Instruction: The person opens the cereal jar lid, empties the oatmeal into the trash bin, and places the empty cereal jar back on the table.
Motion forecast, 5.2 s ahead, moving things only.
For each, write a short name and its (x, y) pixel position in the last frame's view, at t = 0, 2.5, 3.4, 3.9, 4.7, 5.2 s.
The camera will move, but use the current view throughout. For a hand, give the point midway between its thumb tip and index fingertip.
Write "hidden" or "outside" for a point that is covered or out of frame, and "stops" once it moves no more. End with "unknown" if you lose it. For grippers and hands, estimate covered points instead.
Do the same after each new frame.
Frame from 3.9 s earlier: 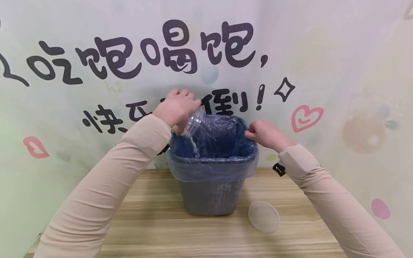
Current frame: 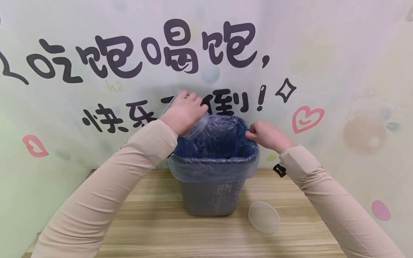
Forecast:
clear plastic cereal jar: (193, 123) hidden (195, 123) (186, 120) (174, 118) (167, 117)

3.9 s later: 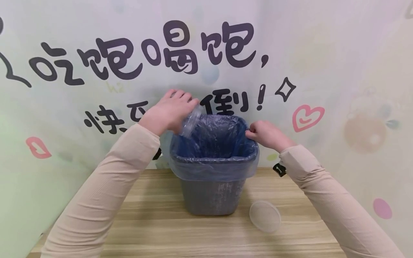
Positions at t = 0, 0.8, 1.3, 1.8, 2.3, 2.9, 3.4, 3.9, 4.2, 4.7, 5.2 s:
clear plastic cereal jar: (187, 120) (175, 119) (168, 117) (163, 119) (161, 121) (156, 125) (148, 137) (148, 155) (150, 161) (151, 171) (155, 184)
left hand: (187, 118) (177, 118) (168, 117) (163, 119) (158, 121) (154, 126) (146, 135) (146, 150) (148, 157) (149, 168) (152, 181)

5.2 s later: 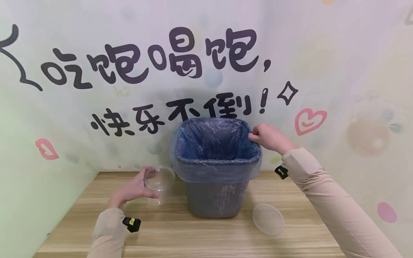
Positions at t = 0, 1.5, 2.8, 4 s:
clear plastic cereal jar: (159, 186) (161, 199) stops
left hand: (156, 183) (153, 194) (157, 160) unknown

